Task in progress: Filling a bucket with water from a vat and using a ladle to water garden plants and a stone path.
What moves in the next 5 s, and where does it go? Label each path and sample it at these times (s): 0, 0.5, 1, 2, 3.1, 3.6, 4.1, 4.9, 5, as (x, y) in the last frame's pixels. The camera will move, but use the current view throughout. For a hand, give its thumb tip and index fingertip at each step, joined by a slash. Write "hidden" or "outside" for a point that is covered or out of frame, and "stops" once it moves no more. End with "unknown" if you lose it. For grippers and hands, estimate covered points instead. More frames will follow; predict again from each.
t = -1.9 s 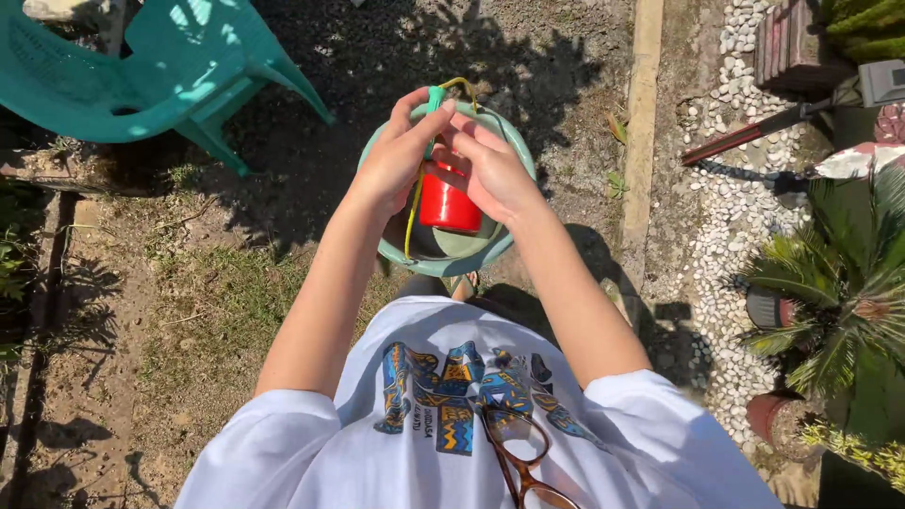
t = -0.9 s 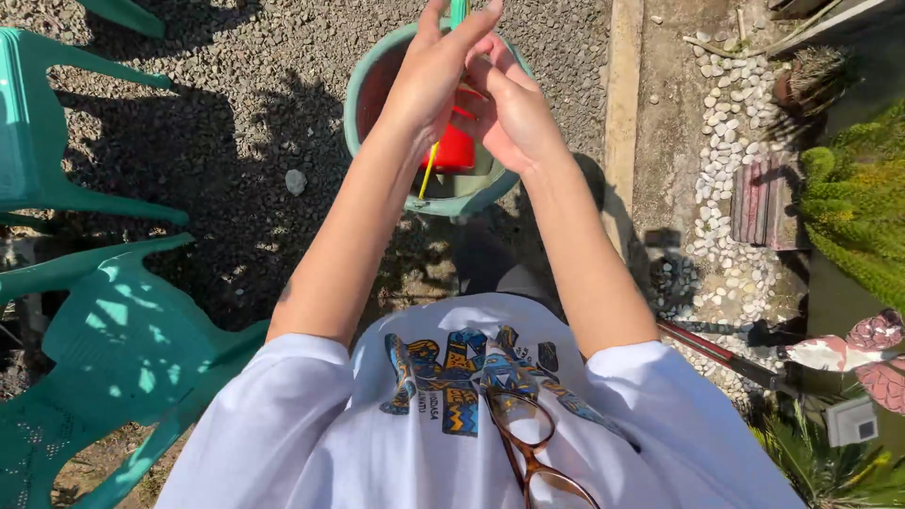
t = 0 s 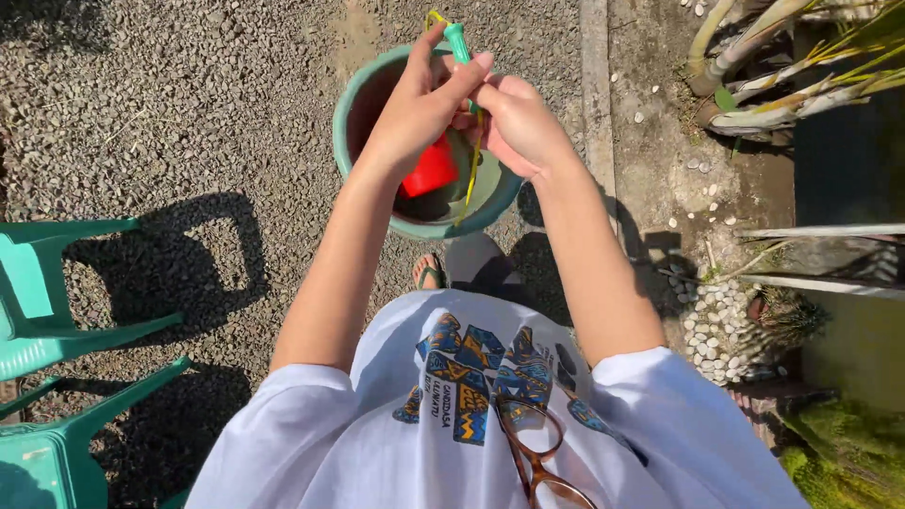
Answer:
green plastic bucket with red ladle: (430, 141) outside outside outside outside outside outside outside outside
left hand: (479, 74)/(447, 35) outside outside outside outside outside outside outside outside
right hand: (472, 84)/(449, 78) outside outside outside outside outside outside outside outside

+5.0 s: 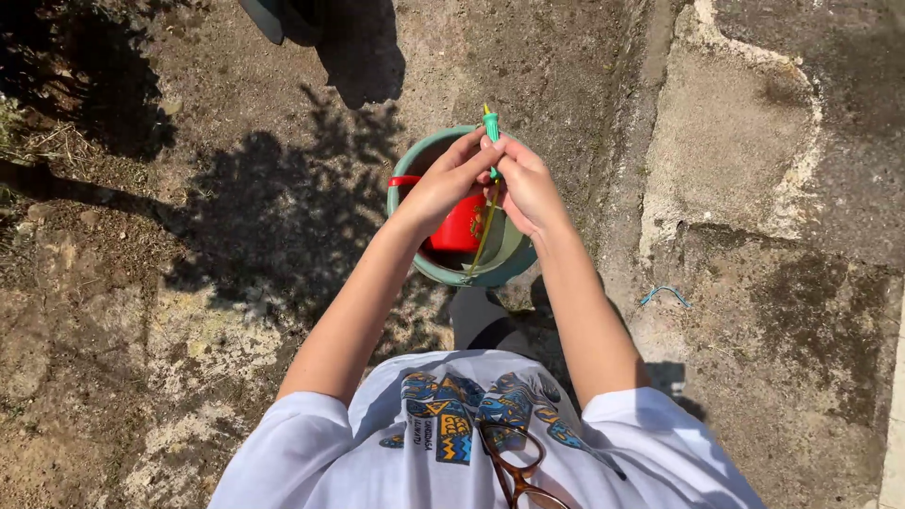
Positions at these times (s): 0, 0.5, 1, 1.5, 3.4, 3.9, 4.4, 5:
green plastic bucket with red ladle: (467, 206) outside outside outside outside outside outside outside
left hand: (495, 148)/(501, 132) outside outside outside outside outside outside outside
right hand: (495, 150)/(480, 139) outside outside outside unknown

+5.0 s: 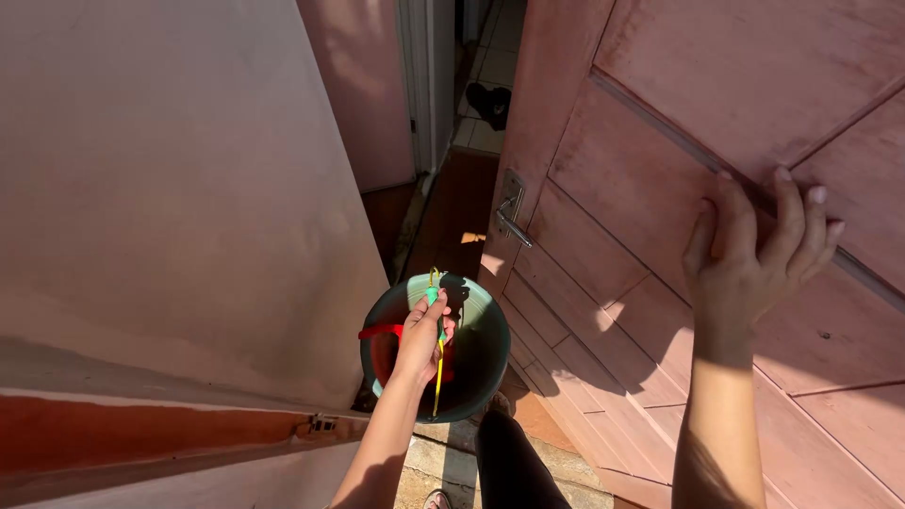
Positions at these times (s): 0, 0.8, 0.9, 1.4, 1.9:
green plastic bucket with red ladle: (436, 348) (486, 177) (483, 177) (431, 140) (388, 68)
pink wooden panel door: (693, 269) (728, 123) (729, 135) (681, 111) hidden
left hand: (442, 294)/(446, 295) (468, 153)/(470, 156) (465, 149)/(467, 152) (421, 108)/(421, 113) (359, 48)/(359, 53)
right hand: (709, 216)/(726, 185) (560, 176)/(559, 157) (565, 182)/(566, 163) (529, 159)/(543, 149) (474, 93)/(478, 91)

